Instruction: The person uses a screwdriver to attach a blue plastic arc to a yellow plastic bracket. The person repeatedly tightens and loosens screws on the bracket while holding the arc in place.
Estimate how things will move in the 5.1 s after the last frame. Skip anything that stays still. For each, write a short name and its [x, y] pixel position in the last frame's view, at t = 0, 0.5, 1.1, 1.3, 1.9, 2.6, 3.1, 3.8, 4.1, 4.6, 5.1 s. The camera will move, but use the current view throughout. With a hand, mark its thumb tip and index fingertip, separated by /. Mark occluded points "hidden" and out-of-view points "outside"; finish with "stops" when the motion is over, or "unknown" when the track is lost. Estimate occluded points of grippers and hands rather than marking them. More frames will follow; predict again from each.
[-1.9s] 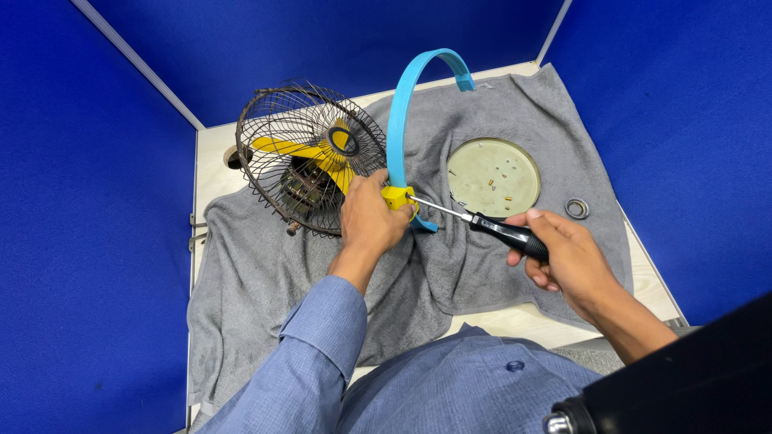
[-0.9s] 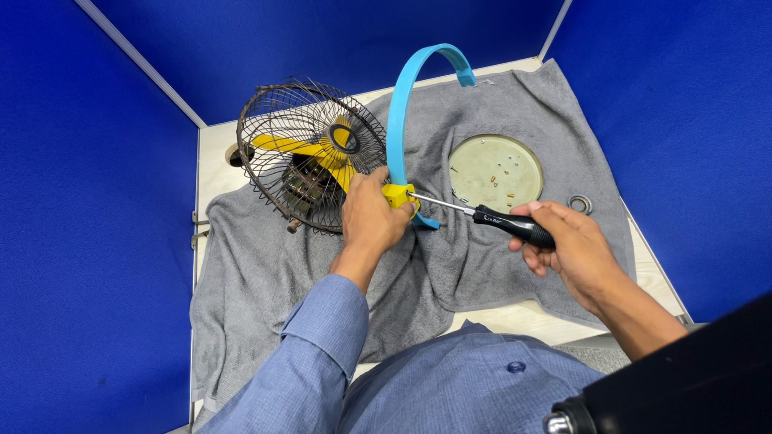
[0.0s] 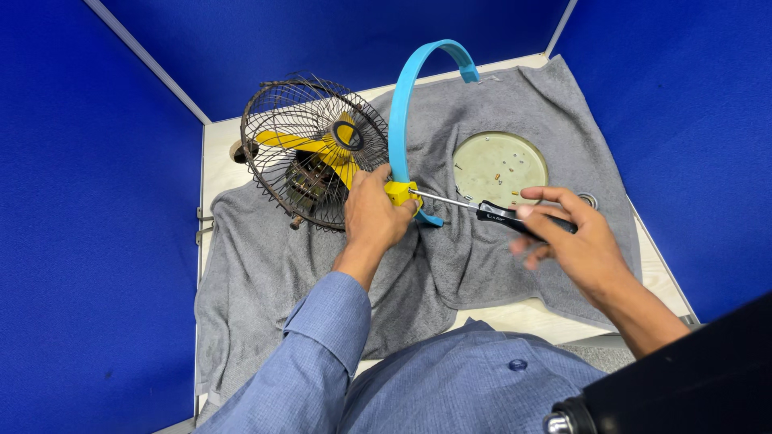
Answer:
black-handled screwdriver: [495, 213] [494, 210] [491, 212] [493, 207] [492, 211] [492, 213] [489, 213] [485, 211] [487, 214] [485, 202] [475, 197]
blue plastic arc with yellow bracket: [398, 131] [397, 134] [398, 134] [398, 134] [397, 132] [396, 133] [395, 135] [399, 134] [405, 132] [394, 124] [395, 155]
left hand: [416, 202]/[389, 170] [414, 205]/[389, 171] [414, 205]/[388, 171] [414, 204]/[388, 172] [415, 202]/[389, 170] [414, 203]/[389, 172] [414, 201]/[385, 171] [417, 197]/[390, 168] [421, 194]/[397, 169] [397, 168]/[381, 163] [349, 258]/[330, 256]
right hand: [531, 218]/[523, 201] [521, 226]/[524, 192] [528, 207]/[514, 193] [519, 229]/[523, 188] [514, 238]/[516, 193] [511, 233]/[512, 196] [511, 222]/[508, 202] [511, 209]/[502, 205] [509, 214]/[498, 215] [498, 222]/[498, 206] [489, 217]/[487, 203]

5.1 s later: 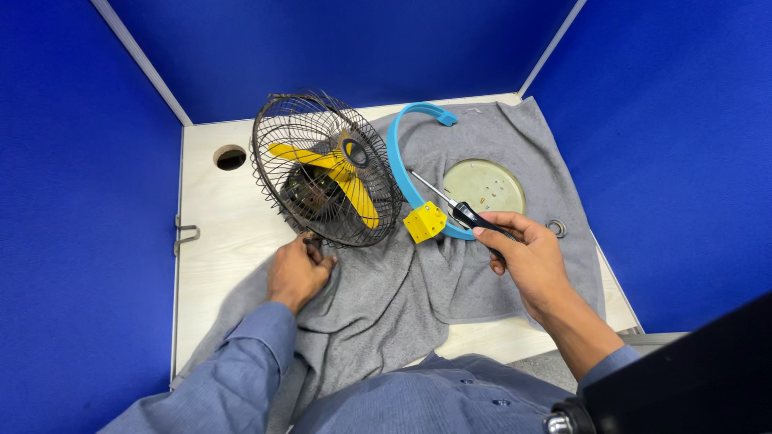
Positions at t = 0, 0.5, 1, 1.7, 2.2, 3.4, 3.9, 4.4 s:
blue plastic arc with yellow bracket: [398, 169] [398, 169] [398, 169] [387, 165] [380, 160] [378, 144] [389, 138] [394, 141]
wire-cage fan with yellow blades: [326, 170] [312, 161] stops
left hand: [333, 263]/[313, 260] [305, 267]/[283, 239] [256, 192]/[240, 194] [425, 218]/[378, 226] [411, 205]/[397, 206] [390, 179]/[370, 184] [374, 168]/[375, 172] [376, 167]/[380, 172]
right hand: [478, 234]/[475, 221] [477, 228]/[475, 214] [486, 221]/[477, 221] [497, 229]/[489, 228] [496, 228]/[487, 226] [488, 227]/[476, 221] stops

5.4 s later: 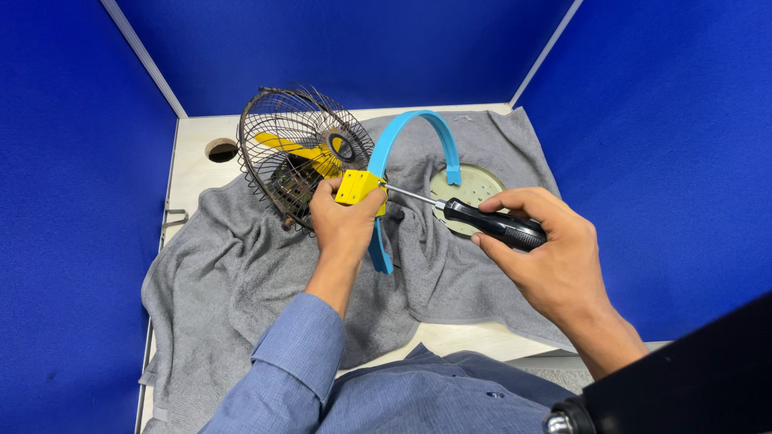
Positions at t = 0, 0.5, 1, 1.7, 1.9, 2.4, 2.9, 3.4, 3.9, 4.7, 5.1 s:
black-handled screwdriver: [461, 212] [458, 215] [448, 218] [442, 218] [441, 221] [439, 216] [433, 218] [433, 220] [427, 223] stops
blue plastic arc with yellow bracket: [382, 147] [373, 146] [371, 151] [361, 152] [362, 153] [355, 152] [351, 150] [357, 154] [356, 149] [347, 152] [345, 150]
left hand: [379, 190]/[352, 183] [378, 187]/[348, 186] [369, 193]/[343, 183] [360, 192]/[334, 185] [360, 196]/[335, 186] [353, 194]/[329, 186] [349, 191]/[323, 184] [348, 193]/[322, 184] [344, 190]/[322, 178] [335, 198]/[327, 181] [335, 204]/[317, 189]
right hand: [476, 238]/[484, 205] [476, 234]/[487, 214] [470, 245]/[479, 220] [465, 241]/[480, 228] [472, 215]/[477, 245] [471, 230]/[477, 238] [455, 246]/[469, 221] [463, 227]/[471, 240] [459, 233]/[452, 255] [453, 235]/[448, 253] [447, 247]/[447, 245]

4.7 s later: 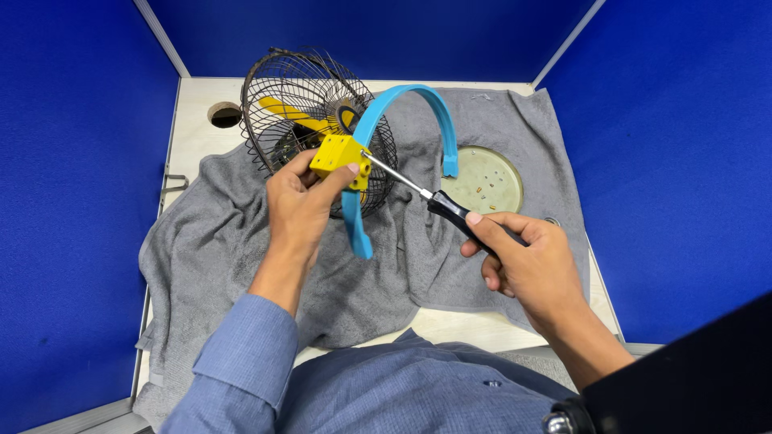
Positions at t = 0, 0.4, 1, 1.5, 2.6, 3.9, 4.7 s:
black-handled screwdriver: [444, 206] [443, 209] [440, 206] [462, 186] [447, 180] [440, 220] [444, 233]
blue plastic arc with yellow bracket: [368, 122] [365, 119] [365, 117] [373, 118] [365, 108] [373, 129] [392, 114]
left hand: [352, 169]/[344, 151] [351, 176]/[333, 158] [342, 162]/[320, 156] [349, 164]/[337, 141] [335, 158]/[311, 141] [360, 171]/[332, 150] [381, 157]/[349, 136]
right hand: [474, 218]/[465, 237] [466, 231]/[464, 229] [455, 236]/[460, 223] [485, 214]/[502, 187] [479, 194]/[483, 220] [484, 231]/[468, 267] [461, 254]/[448, 263]

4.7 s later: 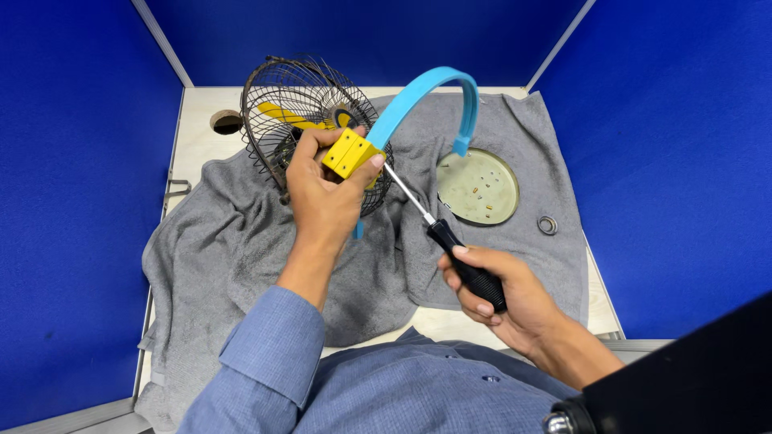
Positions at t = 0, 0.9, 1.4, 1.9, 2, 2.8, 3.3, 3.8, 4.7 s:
black-handled screwdriver: [443, 234] [461, 212] [464, 201] [463, 194] [470, 189] [458, 193] [439, 189] [470, 161] [460, 180]
blue plastic arc with yellow bracket: [390, 117] [398, 99] [391, 97] [382, 82] [384, 85] [378, 88] [345, 89] [328, 93] [347, 91]
left hand: [379, 160]/[348, 140] [391, 143]/[355, 120] [386, 138]/[351, 122] [378, 126]/[341, 111] [379, 129]/[342, 115] [370, 136]/[333, 123] [341, 130]/[312, 129] [315, 130]/[336, 125] [355, 136]/[322, 126]
right hand: [460, 255]/[447, 264] [487, 227]/[470, 236] [478, 221]/[476, 221] [476, 225]/[488, 199] [482, 217]/[495, 191] [479, 225]/[485, 204] [474, 216]/[465, 205] [505, 194]/[496, 172] [482, 212]/[489, 168]

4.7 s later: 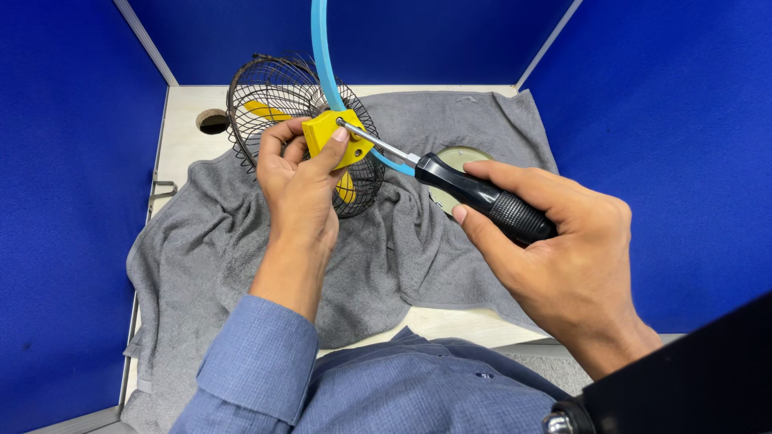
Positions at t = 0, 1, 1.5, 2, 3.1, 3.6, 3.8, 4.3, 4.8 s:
black-handled screwdriver: [444, 176] [440, 178] [431, 190] [440, 185] [424, 201] stops
blue plastic arc with yellow bracket: [329, 88] [337, 78] [333, 84] [340, 97] [334, 126] [329, 127] stops
left hand: [339, 134]/[305, 124] [342, 130]/[296, 113] [339, 138]/[296, 126] [343, 151]/[302, 139] [335, 174]/[299, 166] [337, 176]/[298, 170] stops
right hand: [467, 208]/[473, 163] [479, 194]/[471, 203] [461, 213]/[464, 224] [465, 211]/[475, 206] [449, 220]/[461, 222] [447, 229]/[465, 211] [468, 201]/[461, 243] [470, 207]/[468, 230] [457, 220]/[463, 219]

